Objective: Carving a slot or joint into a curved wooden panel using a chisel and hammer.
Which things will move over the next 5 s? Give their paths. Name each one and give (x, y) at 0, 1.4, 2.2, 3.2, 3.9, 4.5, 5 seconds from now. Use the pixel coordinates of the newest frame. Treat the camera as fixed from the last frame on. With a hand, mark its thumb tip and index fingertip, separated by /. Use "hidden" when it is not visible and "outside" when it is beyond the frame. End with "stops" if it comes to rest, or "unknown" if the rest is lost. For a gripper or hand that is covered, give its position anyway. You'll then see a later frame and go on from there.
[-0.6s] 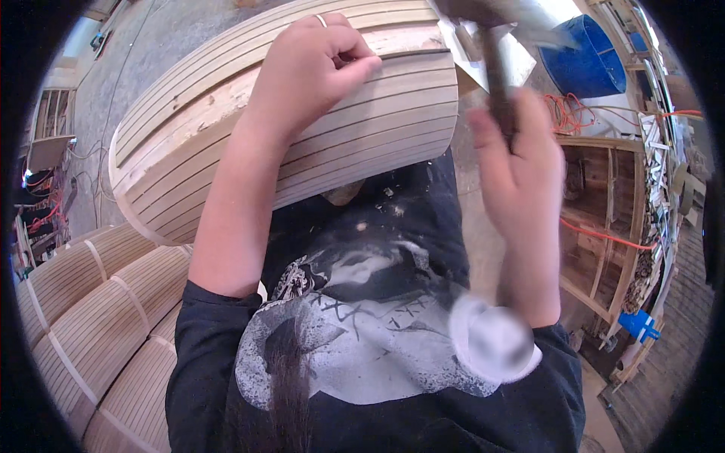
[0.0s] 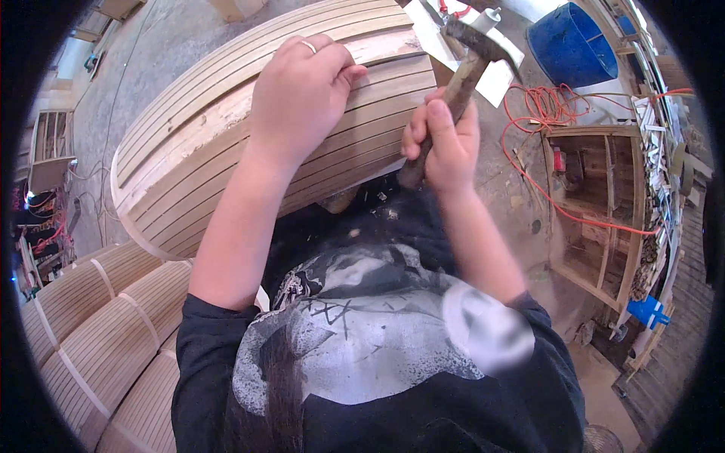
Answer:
claw hammer with wooden handle: (458, 91) (328, 166) (392, 199) (461, 72) (461, 73) (461, 77) (463, 80)
flat metal chisel: (392, 59) (386, 58) (348, 39) (316, 110) (305, 113) (314, 119) (314, 118)
curved slatted wooden panel: (278, 127) (278, 127) (278, 127) (269, 105) (268, 109) (267, 114) (268, 115)
left hand: (359, 76)/(344, 72) (208, 55)/(231, 37) (326, 47)/(320, 48) (273, 127)/(270, 120) (261, 128)/(254, 122) (271, 136)/(267, 129) (271, 137)/(267, 130)
right hand: (437, 102)/(431, 98) (352, 212)/(327, 193) (425, 237)/(406, 232) (432, 119)/(494, 51) (438, 117)/(491, 49) stops

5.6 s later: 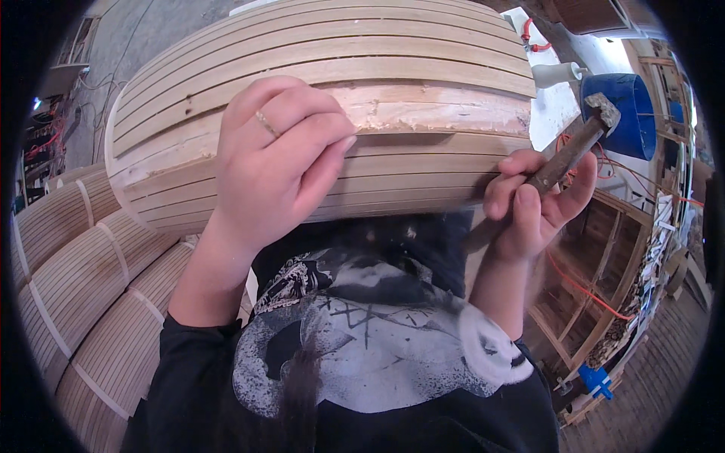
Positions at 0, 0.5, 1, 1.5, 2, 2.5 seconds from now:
claw hammer with wooden handle: (557, 168) (549, 148) (545, 156) (503, 155) (550, 159) (620, 203)
flat metal chisel: (399, 135) (409, 120) (431, 99) (428, 94) (434, 97) (423, 98)
curved slatted wooden panel: (334, 111) (326, 115) (326, 118) (318, 124) stops
left hand: (340, 134)/(340, 131) (350, 123)/(369, 114) (367, 101)/(401, 92) (372, 100)/(405, 85) (383, 98)/(407, 85) (379, 100)/(386, 92)
right hand: (526, 191)/(596, 152) (521, 171)/(553, 124) (532, 171)/(536, 114) (500, 190)/(506, 153) (543, 192)/(548, 156) (582, 239)/(594, 193)

